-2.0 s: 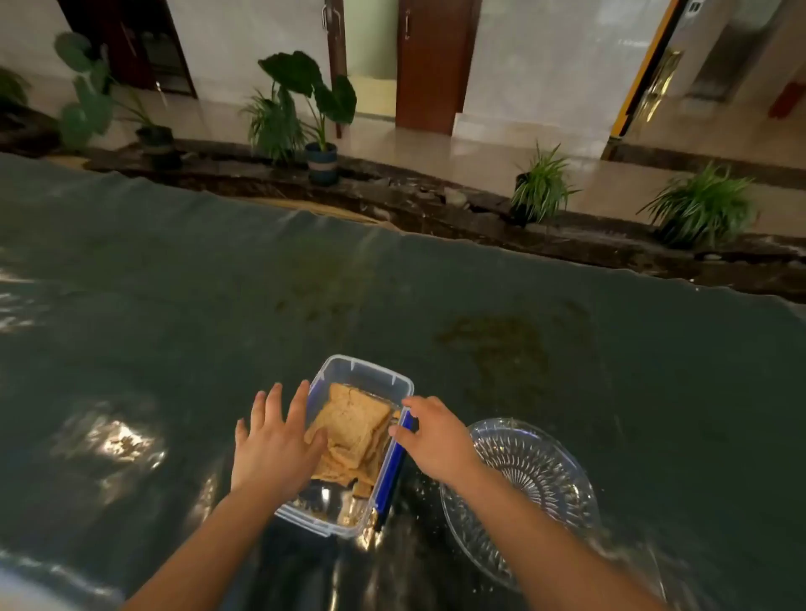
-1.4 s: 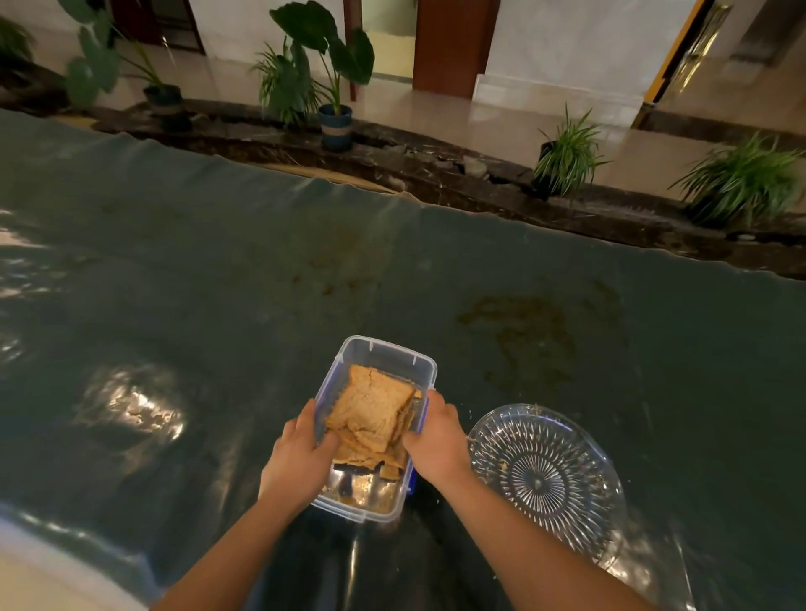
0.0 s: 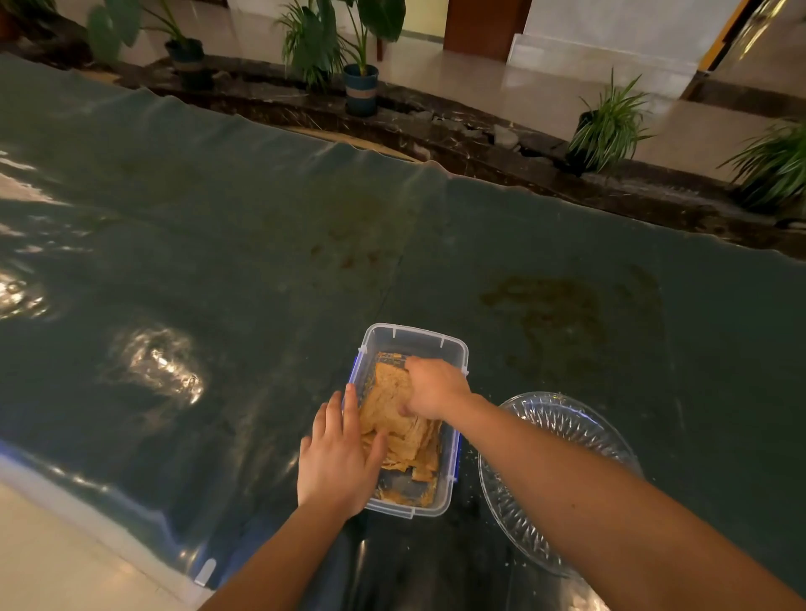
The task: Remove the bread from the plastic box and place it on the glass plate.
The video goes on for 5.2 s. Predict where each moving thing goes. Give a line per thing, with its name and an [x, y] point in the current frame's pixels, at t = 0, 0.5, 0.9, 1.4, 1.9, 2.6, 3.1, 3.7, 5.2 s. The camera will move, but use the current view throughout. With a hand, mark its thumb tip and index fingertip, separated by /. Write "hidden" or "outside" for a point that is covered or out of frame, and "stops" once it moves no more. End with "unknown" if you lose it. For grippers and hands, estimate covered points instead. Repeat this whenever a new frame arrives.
square slice of bread: [395, 406] [429, 398] [564, 415] [561, 448] [559, 447] [564, 505] [575, 516] stops
square slice of bread: hidden [447, 443] [557, 458] [552, 465] [544, 460] [551, 451] stops
square slice of bread: hidden [397, 431] [397, 431] [397, 431] [397, 431] [397, 431] [397, 431] [395, 435] [567, 464]
slice of bread with torn corner: hidden [422, 466] [422, 466] [422, 466] [422, 466] [422, 466] [422, 466] [420, 474] [542, 480]
left hand: [383, 428]/[347, 385] [382, 426]/[346, 385] [384, 428]/[347, 387] [383, 429]/[347, 386] [383, 429]/[347, 386] [383, 428]/[346, 387] [379, 426]/[346, 386] [379, 427]/[345, 386] [355, 415]/[357, 379]
right hand: [398, 412]/[407, 377] [436, 394]/[446, 375] [572, 416]/[574, 406] [579, 451]/[582, 440] [579, 458]/[590, 445] [584, 509]/[599, 485] [412, 395]/[408, 379] [398, 439]/[409, 401] [574, 466]/[589, 457]

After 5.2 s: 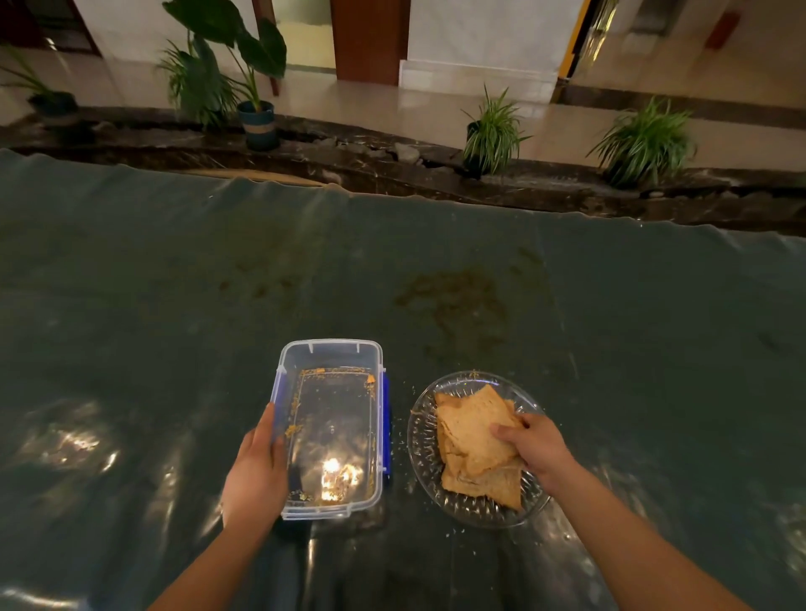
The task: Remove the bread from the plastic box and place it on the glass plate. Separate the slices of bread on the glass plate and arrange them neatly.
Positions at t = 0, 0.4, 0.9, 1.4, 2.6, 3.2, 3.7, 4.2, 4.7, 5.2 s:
clear plastic box with blue clips: [329, 428] [322, 425] [297, 410] [290, 408] stops
square slice of bread: [484, 481] [484, 481] [484, 481] [484, 481] [484, 481] [484, 481] [496, 464] [500, 466] [504, 484] [496, 478]
square slice of bread: [480, 428] [482, 428] [482, 430] [490, 430] [533, 418] [543, 408] stops
slice of bread with torn corner: [466, 450] [470, 451] [468, 451] [476, 453] [477, 417] [482, 401] stops
left hand: [277, 433]/[275, 398] [256, 427]/[268, 389] [239, 403]/[246, 378] [423, 436]/[431, 421] [445, 419]/[433, 410] [457, 467]/[462, 452] [472, 471]/[462, 463] [482, 464]/[479, 460] [470, 474]/[456, 450] [458, 469]/[443, 440]
right hand: [490, 429]/[505, 420] [496, 431]/[506, 415] [505, 439]/[513, 415] [508, 438]/[512, 421] [541, 430]/[545, 422] [530, 469]/[529, 471] [508, 463]/[517, 458] [508, 455]/[515, 451] [515, 470]/[522, 466] [512, 478]/[517, 484]

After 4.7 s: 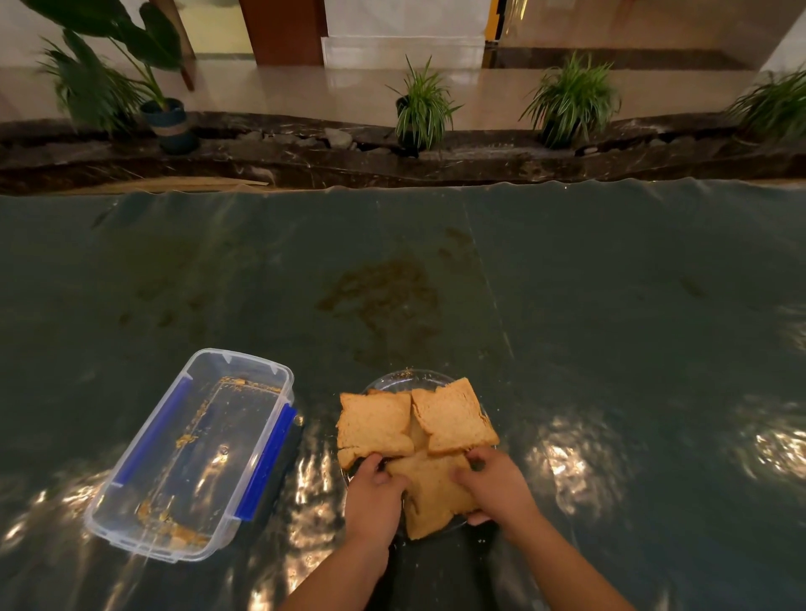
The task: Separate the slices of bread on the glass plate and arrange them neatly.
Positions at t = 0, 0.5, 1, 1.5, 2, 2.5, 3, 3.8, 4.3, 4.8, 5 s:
square slice of bread: [433, 493] [424, 488] [423, 486] [427, 475] stops
square slice of bread: [413, 425] [413, 425] [413, 425] [413, 425] [413, 425] [413, 425] [413, 425] [413, 425] [413, 425] [402, 399] [402, 400]
square slice of bread: [453, 416] [453, 416] [453, 416] [453, 416] [449, 406] [452, 400] [462, 440] [457, 443] [457, 443] [463, 442] [470, 451]
slice of bread with torn corner: [375, 426] [375, 426] [375, 426] [375, 426] [382, 407] [380, 403] [382, 442] [391, 440] [392, 437] [400, 442] [396, 445]
left hand: [403, 485]/[391, 459] [391, 481]/[376, 452] [394, 475]/[380, 459] [389, 468]/[370, 453] [370, 421]/[344, 408] [359, 414]/[348, 402] [365, 459]/[350, 440] [384, 417]/[374, 394] [378, 412]/[382, 393] [399, 436]/[393, 409] [387, 430]/[393, 408]
right hand: [450, 471]/[458, 464] [448, 479]/[454, 484] [448, 469]/[454, 469] [469, 447]/[474, 450] [476, 416]/[480, 408] [476, 400]/[479, 391] [489, 440]/[491, 429] [448, 399]/[446, 397] [440, 390]/[437, 403] [428, 407]/[433, 400] [426, 432]/[432, 423]

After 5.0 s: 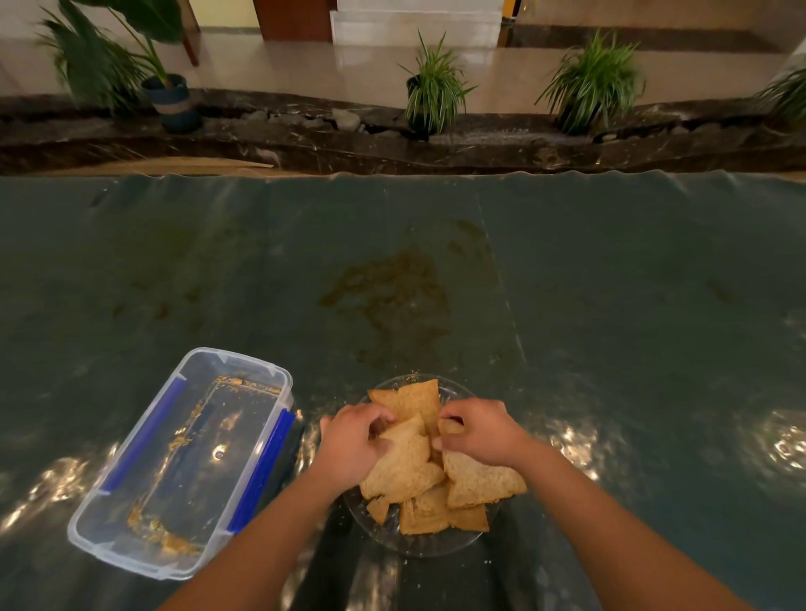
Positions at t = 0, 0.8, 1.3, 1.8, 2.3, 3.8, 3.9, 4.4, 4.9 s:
square slice of bread: [479, 467] [471, 478] [474, 483] [473, 480] [474, 471] [465, 441] [465, 441] [465, 441] [455, 440]
left hand: [390, 441]/[397, 418] [380, 451]/[387, 424] [379, 457]/[384, 431] [376, 459]/[384, 432] [372, 449]/[383, 426] [381, 404]/[398, 374] [384, 404]/[404, 378] [380, 409]/[403, 380] [397, 503]/[381, 421]
right hand: [432, 445]/[439, 434] [436, 470]/[442, 445] [445, 471]/[454, 448] [447, 433]/[446, 428] [495, 465]/[515, 454] [467, 499]/[480, 509] [459, 507]/[474, 510] [456, 499]/[466, 492] [467, 444]/[489, 430]

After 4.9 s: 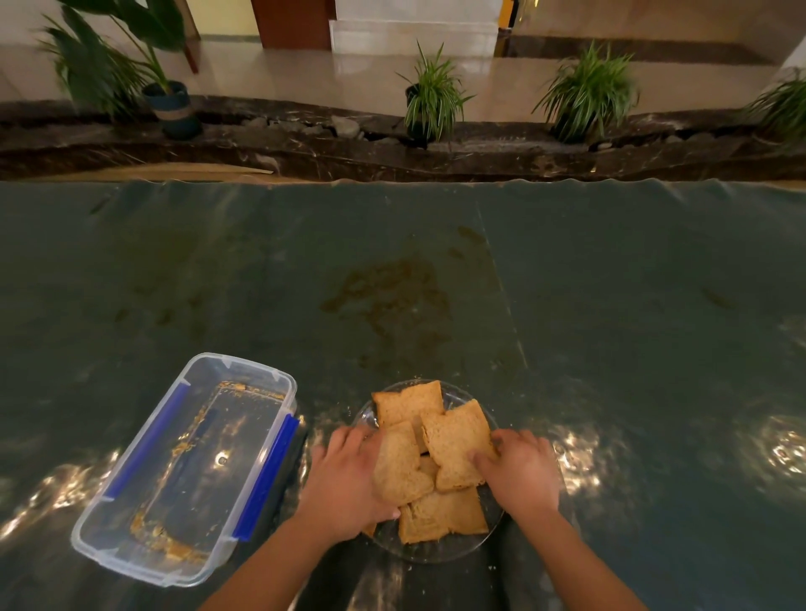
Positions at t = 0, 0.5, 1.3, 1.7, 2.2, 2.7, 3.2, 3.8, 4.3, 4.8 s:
left hand: [402, 509]/[385, 426] [391, 500]/[399, 430] [393, 498]/[400, 431] [355, 476]/[344, 439] [368, 492]/[352, 454] [371, 510]/[358, 445] [359, 492]/[347, 451] [360, 469]/[345, 417] [352, 470]/[339, 430] [360, 476]/[355, 438]
right hand: [471, 449]/[492, 435] [474, 460]/[487, 438] [470, 460]/[485, 424] [486, 461]/[492, 449] [487, 466]/[492, 450] [483, 471]/[490, 452] [480, 471]/[493, 447] [479, 453]/[492, 435] [506, 452]/[504, 449] [504, 468]/[504, 462]

